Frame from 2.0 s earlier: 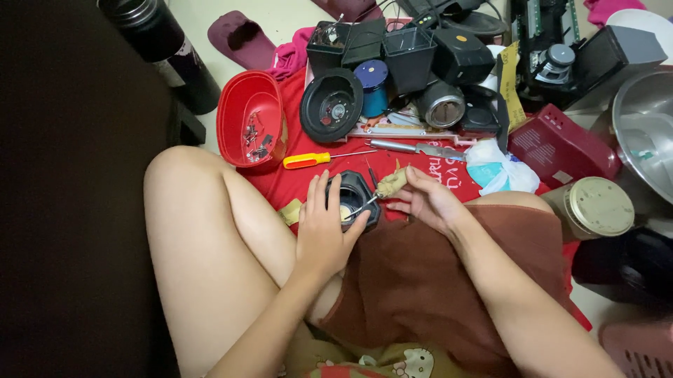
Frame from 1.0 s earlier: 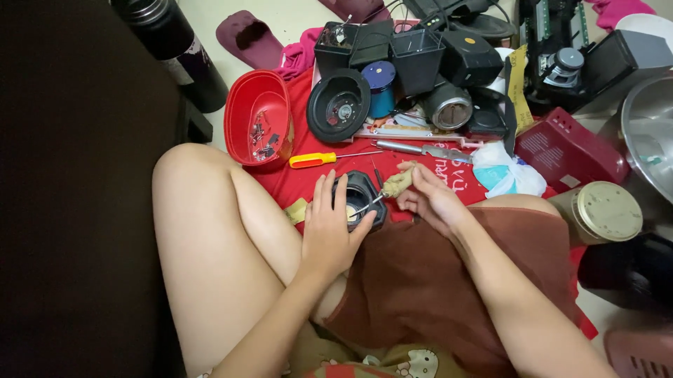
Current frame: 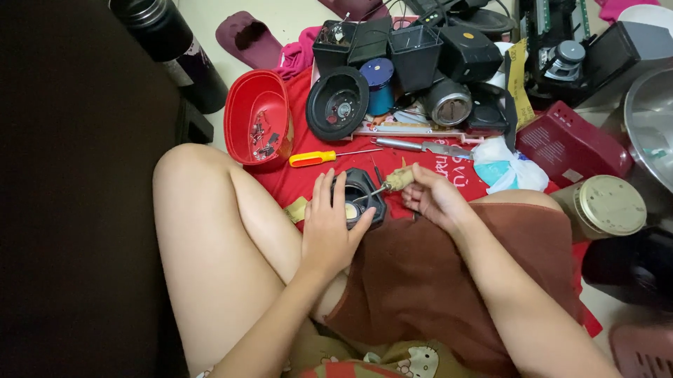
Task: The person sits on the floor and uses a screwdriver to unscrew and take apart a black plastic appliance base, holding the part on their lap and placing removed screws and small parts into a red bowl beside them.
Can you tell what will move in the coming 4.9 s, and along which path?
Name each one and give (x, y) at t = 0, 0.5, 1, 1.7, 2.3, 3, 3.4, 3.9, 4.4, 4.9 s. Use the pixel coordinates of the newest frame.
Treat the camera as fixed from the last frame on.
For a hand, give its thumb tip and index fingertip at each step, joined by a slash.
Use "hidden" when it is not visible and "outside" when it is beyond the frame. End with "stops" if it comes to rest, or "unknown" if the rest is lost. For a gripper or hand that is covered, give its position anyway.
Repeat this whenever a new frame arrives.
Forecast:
right hand: (411, 164)/(403, 174) (418, 163)/(407, 161) (405, 171)/(396, 176) (421, 171)/(428, 169) (413, 170)/(406, 181) (414, 173)/(406, 172) (411, 177)/(412, 163) (402, 178)/(401, 176) (404, 180)/(410, 167) (404, 179)/(407, 176)

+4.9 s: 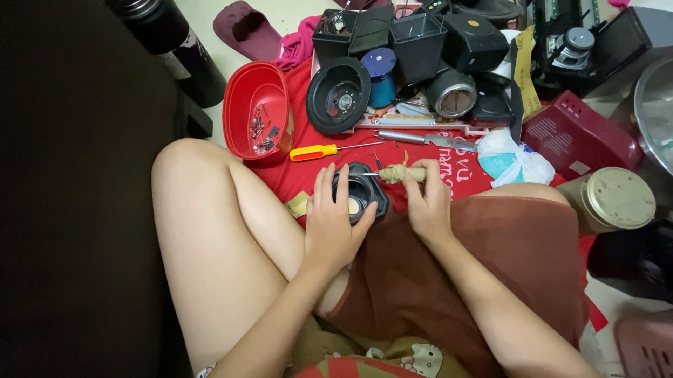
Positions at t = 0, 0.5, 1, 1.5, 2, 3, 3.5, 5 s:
right hand: (408, 173)/(411, 171) (410, 179)/(408, 175) (413, 177)/(412, 175) (405, 175)/(411, 168) (405, 172)/(410, 171) (421, 151)/(417, 162) (422, 152)/(402, 162) (407, 162)/(400, 171)

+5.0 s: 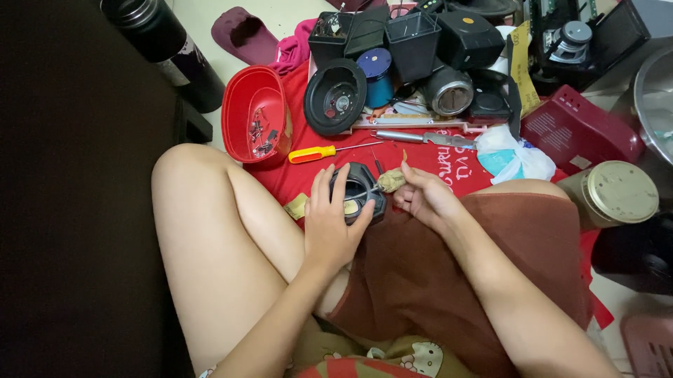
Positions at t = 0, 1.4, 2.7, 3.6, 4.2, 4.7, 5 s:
screwdriver with beige wrapped handle: (391, 181) (437, 237) (370, 237) (382, 222) (391, 211) (436, 162) (431, 109)
thin dark ring gasket: hidden hidden hidden (373, 196) (380, 207) (414, 175) (403, 118)
left hand: (371, 202)/(347, 165) (365, 242)/(306, 175) (365, 282)/(355, 269) (365, 284)/(356, 270) (365, 283)/(356, 271) (368, 283)/(359, 271) (371, 282)/(358, 266)
right hand: (405, 162)/(398, 171) (457, 235)/(452, 223) (383, 232)/(376, 236) (395, 218)/(383, 223) (408, 205)/(392, 209) (451, 148)/(445, 159) (444, 100)/(441, 110)

